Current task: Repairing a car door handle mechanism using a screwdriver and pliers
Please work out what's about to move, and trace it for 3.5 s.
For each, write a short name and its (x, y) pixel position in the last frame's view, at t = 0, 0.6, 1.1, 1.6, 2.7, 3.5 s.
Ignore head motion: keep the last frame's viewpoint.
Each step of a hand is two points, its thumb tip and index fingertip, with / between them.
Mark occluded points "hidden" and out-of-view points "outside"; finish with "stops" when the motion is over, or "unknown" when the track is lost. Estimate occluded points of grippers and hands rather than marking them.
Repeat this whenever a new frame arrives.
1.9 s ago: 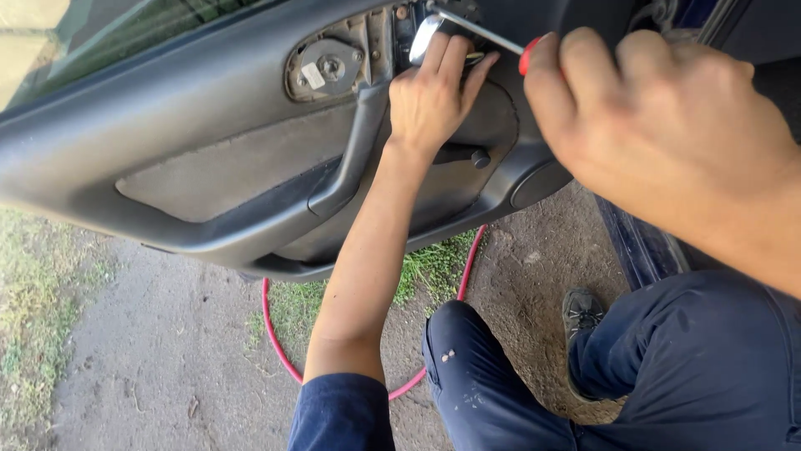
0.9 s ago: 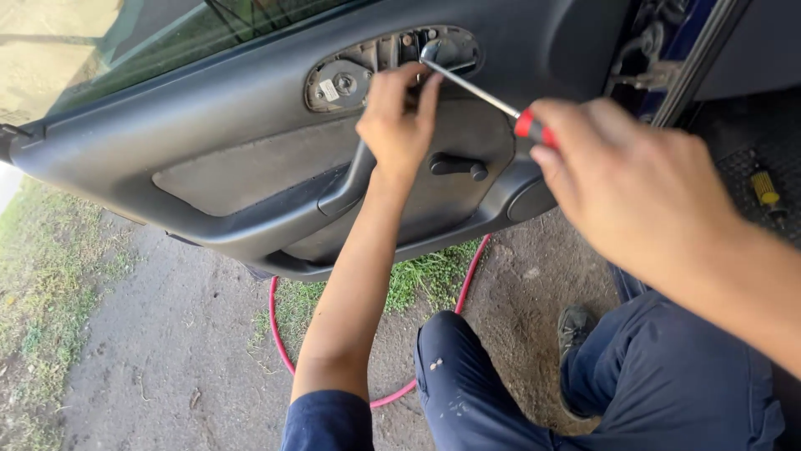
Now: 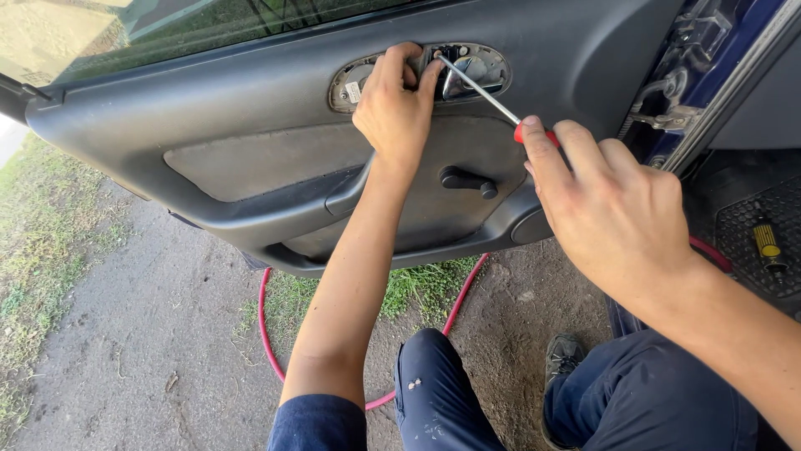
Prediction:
red and black screwdriver: (523, 130) (519, 121) (512, 117) (500, 114) (493, 141) (497, 149)
left hand: (436, 64)/(416, 61) (436, 58)/(420, 55) (437, 61)/(435, 53) (475, 94)/(475, 68) (513, 159)/(503, 139) (477, 127)/(495, 108)
right hand: (532, 150)/(532, 123) (561, 139)/(521, 122) (518, 146)/(535, 124) (510, 161)/(545, 92) (532, 185)/(522, 134) (499, 187)/(512, 150)

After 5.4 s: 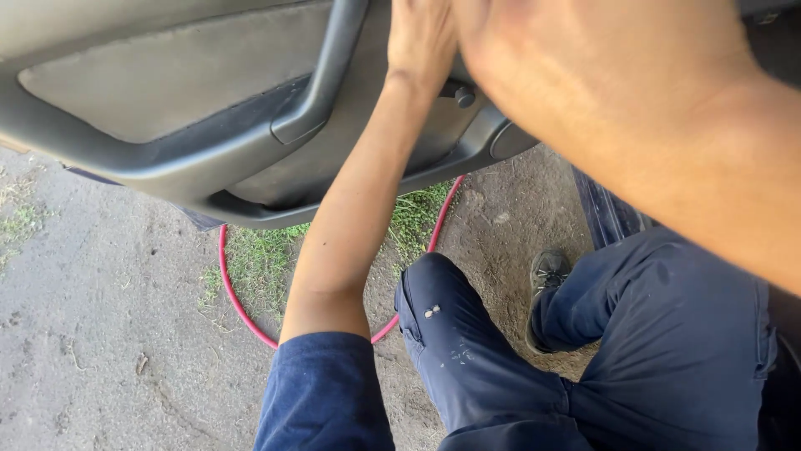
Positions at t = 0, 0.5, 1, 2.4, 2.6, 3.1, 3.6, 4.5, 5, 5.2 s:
left hand: (492, 23)/outside (485, 29)/(502, 9) (456, 2)/outside outside outside outside outside outside outside outside

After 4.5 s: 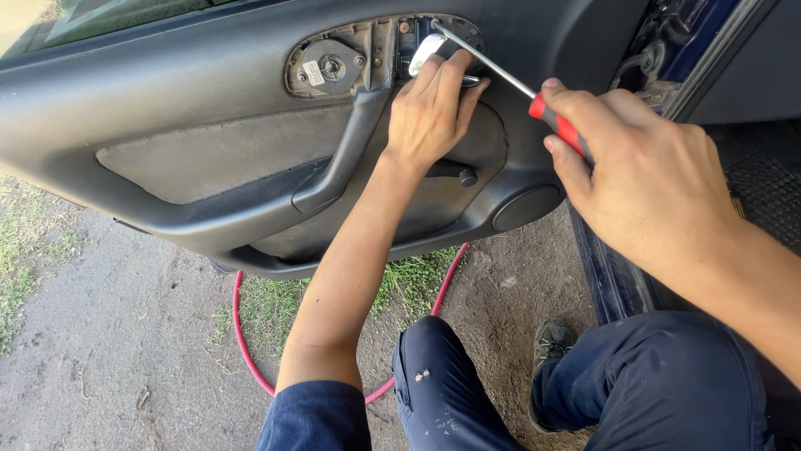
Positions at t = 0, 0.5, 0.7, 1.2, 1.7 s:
red and black screwdriver: (541, 105) (540, 119) (535, 121) (538, 119) (539, 102)
left hand: (482, 79)/(466, 56) (482, 79)/(468, 50) (482, 77)/(480, 51) (483, 73)/(480, 47) (475, 75)/(470, 42)
right hand: (556, 143)/(550, 88) (556, 150)/(548, 106) (550, 161)/(548, 108) (554, 157)/(550, 108) (574, 128)/(535, 106)

